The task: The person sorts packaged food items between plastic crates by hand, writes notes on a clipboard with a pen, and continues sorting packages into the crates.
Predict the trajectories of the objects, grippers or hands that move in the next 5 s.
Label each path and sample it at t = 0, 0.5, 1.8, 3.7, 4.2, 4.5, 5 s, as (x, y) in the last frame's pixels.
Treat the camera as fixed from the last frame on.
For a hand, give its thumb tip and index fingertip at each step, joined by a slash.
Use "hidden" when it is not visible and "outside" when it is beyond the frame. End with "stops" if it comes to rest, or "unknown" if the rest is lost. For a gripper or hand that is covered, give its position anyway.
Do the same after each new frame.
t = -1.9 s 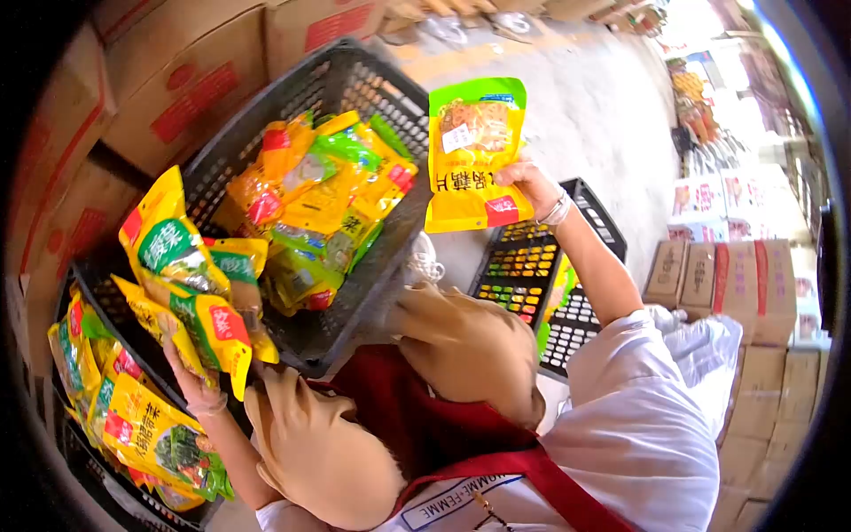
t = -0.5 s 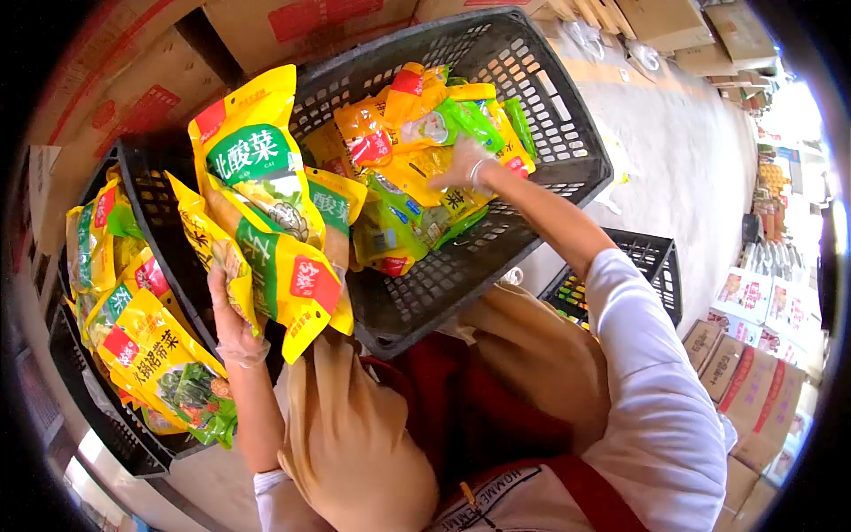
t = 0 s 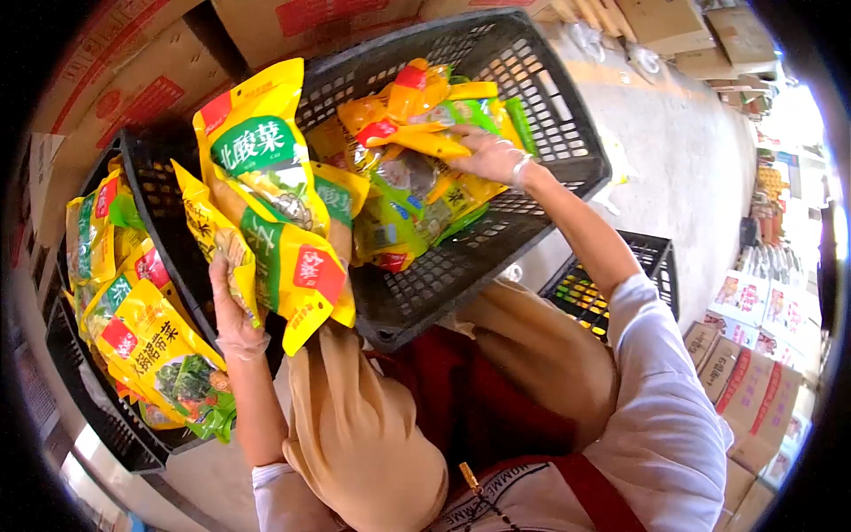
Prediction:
yellow lotus root packet: (419, 138) (675, 260) hidden hidden hidden hidden hidden
left hand: (217, 255)/(235, 230) (271, 324)/(234, 240) (248, 294)/(235, 238) unknown
right hand: (459, 159)/(461, 143) (699, 312)/(692, 285) (674, 224)/(668, 215) (677, 359)/(675, 353) (645, 341)/(639, 340) (538, 159)/(534, 146) (371, 160)/(391, 107)

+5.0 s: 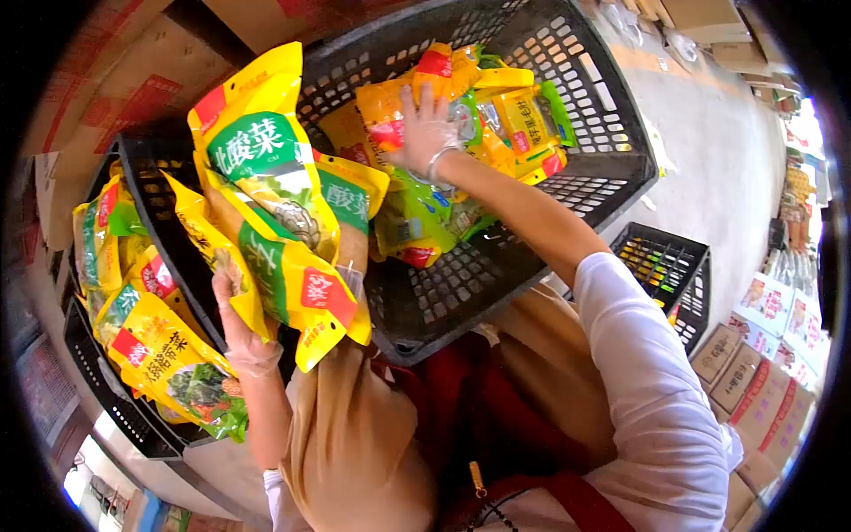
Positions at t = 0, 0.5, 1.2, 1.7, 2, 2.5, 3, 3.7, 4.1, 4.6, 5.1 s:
bunch of yellow pickled vegetable packets: (277, 215) (276, 213) (275, 215) (279, 214) (280, 211) (278, 215) (277, 213) (259, 224) (271, 226) (265, 224) (270, 213)
small orange food packet: (384, 116) (528, 135) hidden hidden hidden hidden hidden hidden hidden hidden hidden
yellow hotpot kelp packet: hidden (385, 119) (385, 119) (385, 119) (430, 124) (436, 157) (436, 157) (488, 200) (505, 197) (472, 177) (472, 177)
yellow and green vegetable packet: hidden hidden hidden hidden hidden (426, 100) (426, 100) (426, 100) (426, 100) (440, 104) (445, 120)
left hand: (233, 291)/(234, 246) (219, 270)/(238, 241) (225, 277)/(236, 248) (279, 327)/(235, 245) (256, 302)/(246, 256) (221, 276)/(237, 243) (225, 275)/(246, 244) (256, 329)/(195, 296) (255, 338)/(200, 302) (257, 332)/(203, 309) (240, 315)/(218, 275)
right hand: (393, 150)/(414, 91) (542, 167)/(539, 148) (438, 196)/(441, 136) (473, 204)/(461, 137) (422, 175)/(395, 125) (522, 131)/(522, 107) (535, 164)/(523, 131) (440, 193)/(433, 187) (456, 185)/(448, 161) (403, 171)/(405, 153) (491, 122)/(481, 95)

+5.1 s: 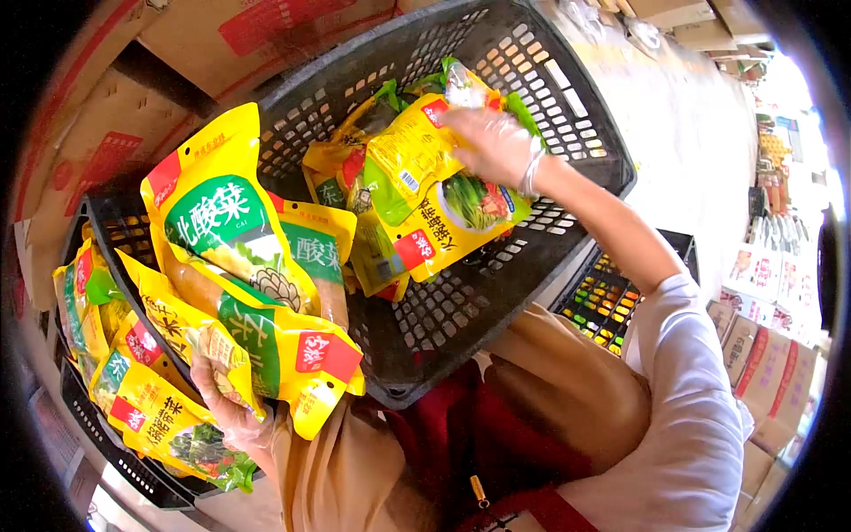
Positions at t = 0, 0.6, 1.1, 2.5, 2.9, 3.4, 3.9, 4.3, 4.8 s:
yellow and green vegetable packet: (410, 157) (370, 222) (372, 168) stops
small yellow vegetable packet: hidden hidden hidden (470, 95) (445, 99) (488, 98) (352, 192) (352, 192) hidden
left hand: (228, 382)/(200, 343) (197, 365)/(203, 325) (200, 365)/(206, 327) (197, 357)/(209, 312) (249, 372)/(206, 338) (228, 366)/(210, 332) (247, 372)/(206, 336) (255, 381)/(206, 331) (261, 397)/(205, 333)
right hand: (459, 147)/(446, 119) (385, 199)/(395, 196) (375, 136)/(413, 119) (599, 167)/(608, 135) (432, 127)/(438, 91) (509, 112)/(500, 105) (469, 140)/(471, 104) (503, 206)/(508, 193) (368, 145)/(380, 138)

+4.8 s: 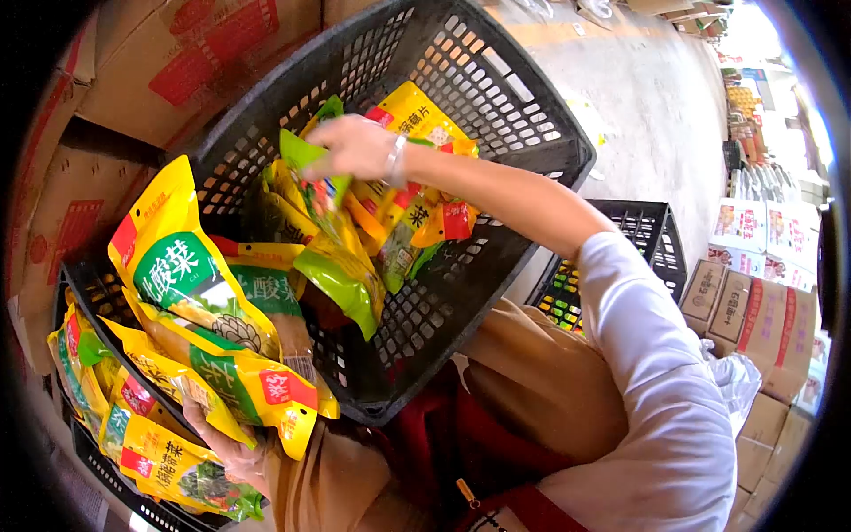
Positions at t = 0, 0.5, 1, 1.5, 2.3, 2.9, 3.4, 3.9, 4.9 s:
yellow lotus root packet: (420, 122) (411, 125) (407, 135) (537, 114) hidden hidden hidden hidden hidden
yellow and green vegetable packet: (319, 193) (306, 215) stops
yellow food packet with red label: hidden hidden hidden hidden (475, 186) (457, 171) (449, 174) (419, 159) (269, 140)
left hand: (243, 432)/(187, 379) (224, 414)/(189, 376) (222, 413)/(189, 376) (226, 426)/(187, 379) (239, 413)/(194, 374) (236, 417)/(190, 380) (226, 415)/(191, 378) (194, 405)/(196, 365) (186, 392)/(194, 357)
right hand: (304, 175)/(317, 163) (413, 123)/(430, 104) (398, 134)/(422, 134) (578, 91)/(541, 89) (568, 213)/(568, 168) (438, 203)/(431, 169) (447, 193)/(444, 187) (474, 136)/(465, 149) (428, 163)/(431, 157)

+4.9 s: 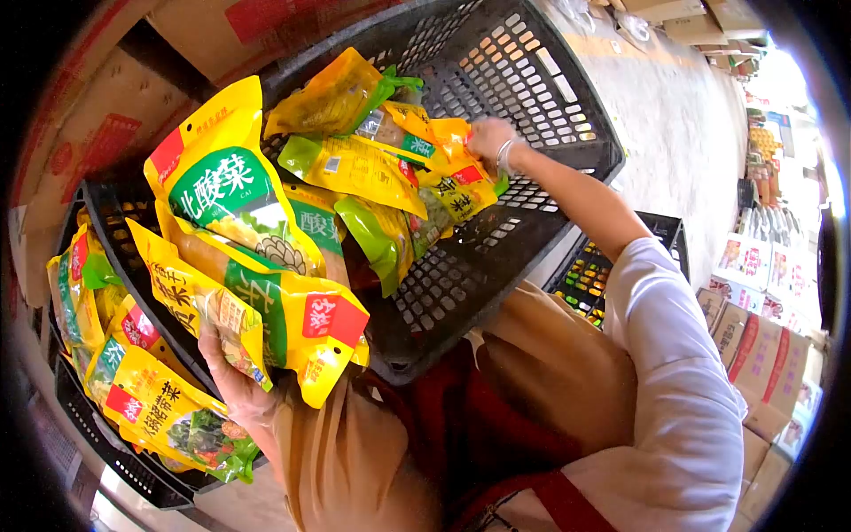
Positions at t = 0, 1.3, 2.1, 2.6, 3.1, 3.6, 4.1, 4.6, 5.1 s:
bunch of yellow pickled vegetable packets: (245, 253) (595, 395) (387, 184) stops
yellow wakame seaweed packet: (177, 419) (177, 419) (177, 419) (177, 419) (177, 419) (173, 428) (180, 451) (181, 448) (190, 447)
yellow bamboo shoot packet: hidden hidden (169, 495) (154, 463) (136, 449) (136, 441) (134, 424) stops
left hand: (202, 326)/(216, 291) (567, 392)/(510, 201) (301, 258)/(310, 217) (185, 466)/(176, 456) (191, 469)/(169, 466) (198, 480)/(176, 478) (211, 491)/(191, 495) (199, 483)/(193, 481) (201, 470)/(192, 464)
right hand: (471, 142)/(474, 139) (703, 347)/(691, 308) (629, 286)/(619, 258) (510, 354)/(501, 316) (475, 327)/(470, 305) (470, 296)/(466, 277) (454, 339)/(466, 311) (459, 335)/(462, 315) (453, 356)/(465, 327)

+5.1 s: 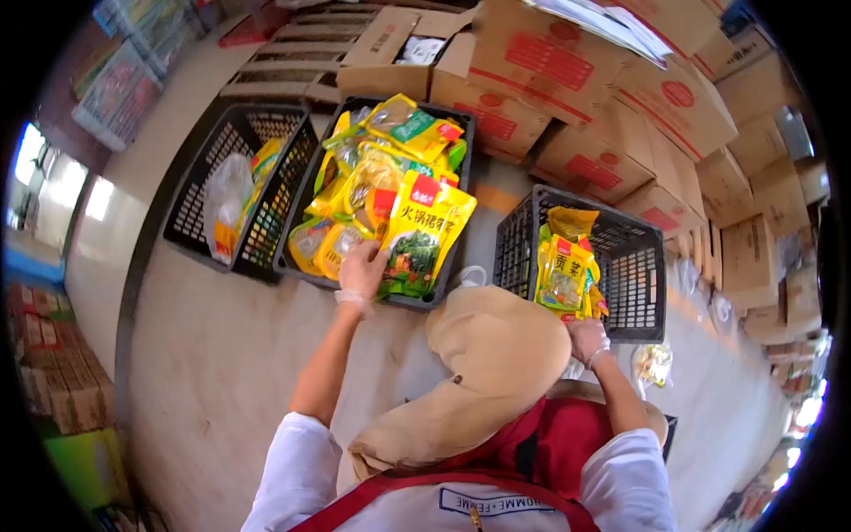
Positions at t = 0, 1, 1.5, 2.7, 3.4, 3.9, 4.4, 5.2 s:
clipboard with white papers: (605, 23) (616, 23) (618, 28) (652, 445) (579, 477) (571, 461) (563, 464) (594, 485)
black and clear pen: hidden (631, 21) (633, 25) (643, 463) (554, 507) (535, 496) (557, 520) (650, 517)
left hand: (384, 252)/(377, 245) outside/(563, 31) (578, 8)/(575, 6) (597, 518)/(602, 496) (612, 439)/(609, 436) (582, 434)/(581, 419) (583, 441)/(580, 431) (614, 478)/(609, 454)
right hand: (560, 340)/(572, 332) (557, 345)/(565, 334) (555, 344)/(563, 332) (693, 469)/(694, 446) (645, 482)/(634, 467) (648, 514)/(647, 490) (557, 526)/(567, 515) (661, 507)/(667, 491)

